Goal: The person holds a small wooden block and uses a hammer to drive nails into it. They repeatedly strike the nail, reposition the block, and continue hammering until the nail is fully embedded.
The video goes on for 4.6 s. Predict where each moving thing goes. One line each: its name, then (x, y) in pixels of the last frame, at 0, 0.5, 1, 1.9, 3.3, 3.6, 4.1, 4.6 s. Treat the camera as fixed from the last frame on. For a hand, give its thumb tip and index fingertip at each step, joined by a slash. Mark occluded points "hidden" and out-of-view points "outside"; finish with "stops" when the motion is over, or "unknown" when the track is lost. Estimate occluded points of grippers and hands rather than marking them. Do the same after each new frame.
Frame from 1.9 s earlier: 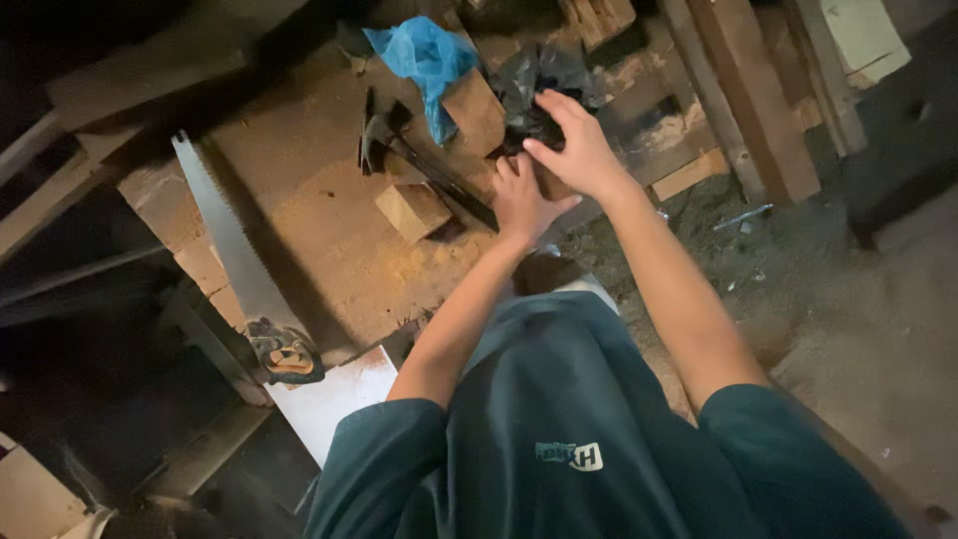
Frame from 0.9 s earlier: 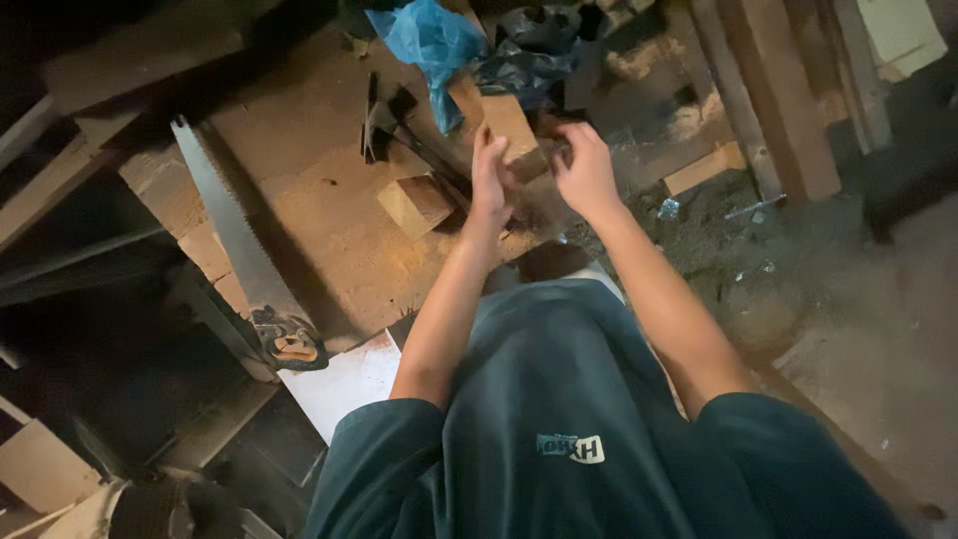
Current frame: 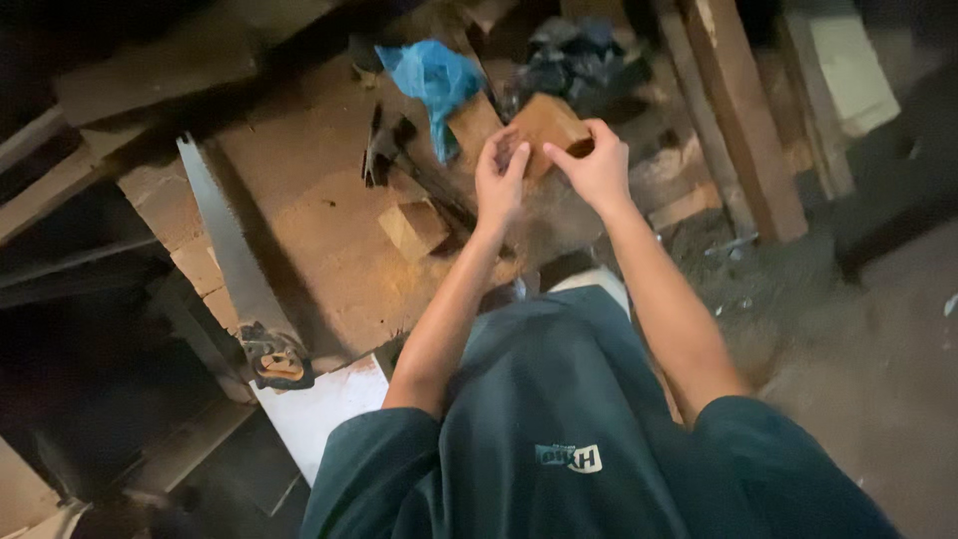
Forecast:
thick wooden block: (545, 132) (563, 97) stops
joined wooden blocks: (415, 228) (415, 228) (415, 228) (415, 228) (386, 253) (395, 226) (376, 138) (329, 96)
left hand: (524, 147)/(517, 129) (526, 86)/(517, 73) (516, 72)/(509, 70) (535, 129)/(505, 108) (442, 260)/(393, 203) (444, 240)/(401, 185) (433, 162)/(372, 105) (400, 116)/(337, 62)
right hand: (552, 148)/(581, 132) (550, 33)/outside (565, 88)/(565, 5) (481, 88)/(480, 75) (408, 220)/(421, 206) (408, 196)/(427, 186) (398, 121)/(415, 106) (363, 85)/(368, 64)

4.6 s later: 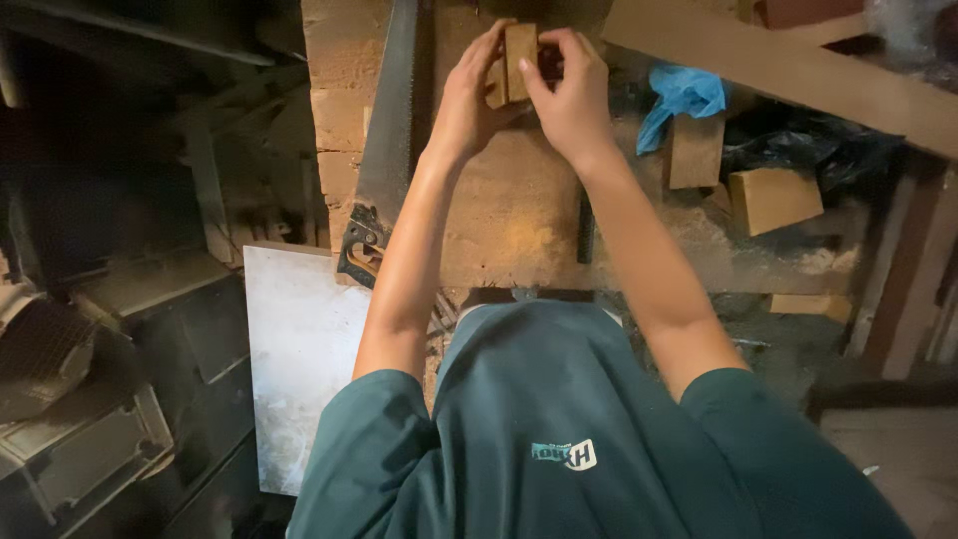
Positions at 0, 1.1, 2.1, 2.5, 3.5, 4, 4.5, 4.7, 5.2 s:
joined wooden blocks: (513, 64) (472, 77) stops
black claw hammer: (585, 225) (571, 134) (599, 87) (588, 44) (584, 63) stops
hand saw: (388, 142) (388, 142) (388, 142) (388, 142) (388, 142) (337, 212) (277, 271) (236, 280) (350, 262)
short wooden board: hidden hidden hidden hidden (359, 162) (359, 162) (359, 162) (359, 162) (405, 197)
left hand: (529, 103)/(507, 20) (550, 172)/(539, 151) (563, 150)/(557, 134) (561, 140)/(557, 124) (504, 156)/(501, 143) (391, 239)/(357, 238) (381, 254)/(374, 242) (367, 230)/(365, 226) (432, 227)/(381, 221)
right hand: (524, 60)/(540, 43) (558, 157)/(592, 142) (579, 121)/(600, 105) (579, 66)/(603, 54) (501, 153)/(508, 148) (429, 241)/(436, 235) (410, 268)/(414, 254) (406, 287)/(398, 253) (464, 255)/(480, 257)

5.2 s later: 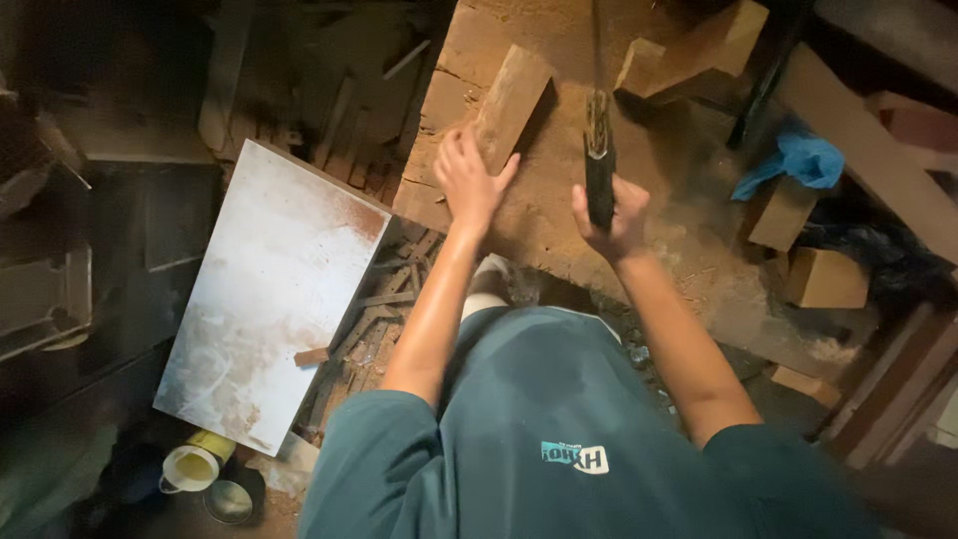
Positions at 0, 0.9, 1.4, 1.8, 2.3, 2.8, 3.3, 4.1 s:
hand saw: (599, 105) (608, 292) (561, 331) (552, 333) (563, 363) (558, 375) (558, 372) (547, 400)
short wooden board: (504, 112) (564, 218) (560, 207) (565, 212) (586, 220) (590, 223) (595, 226) (596, 208)
left hand: (517, 155)/(468, 124) (563, 273)/(521, 244) (512, 252)/(514, 256) (528, 263)/(516, 269) (539, 272)/(533, 281) (544, 272)/(536, 280) (548, 272)/(542, 280) (544, 278)/(543, 285)
right hand: (578, 186)/(590, 195) (622, 302)/(623, 291) (635, 340)/(625, 314) (638, 330)/(643, 312) (631, 331)/(634, 326) (630, 343)/(631, 336) (626, 345)/(631, 338) (576, 328)/(579, 304)

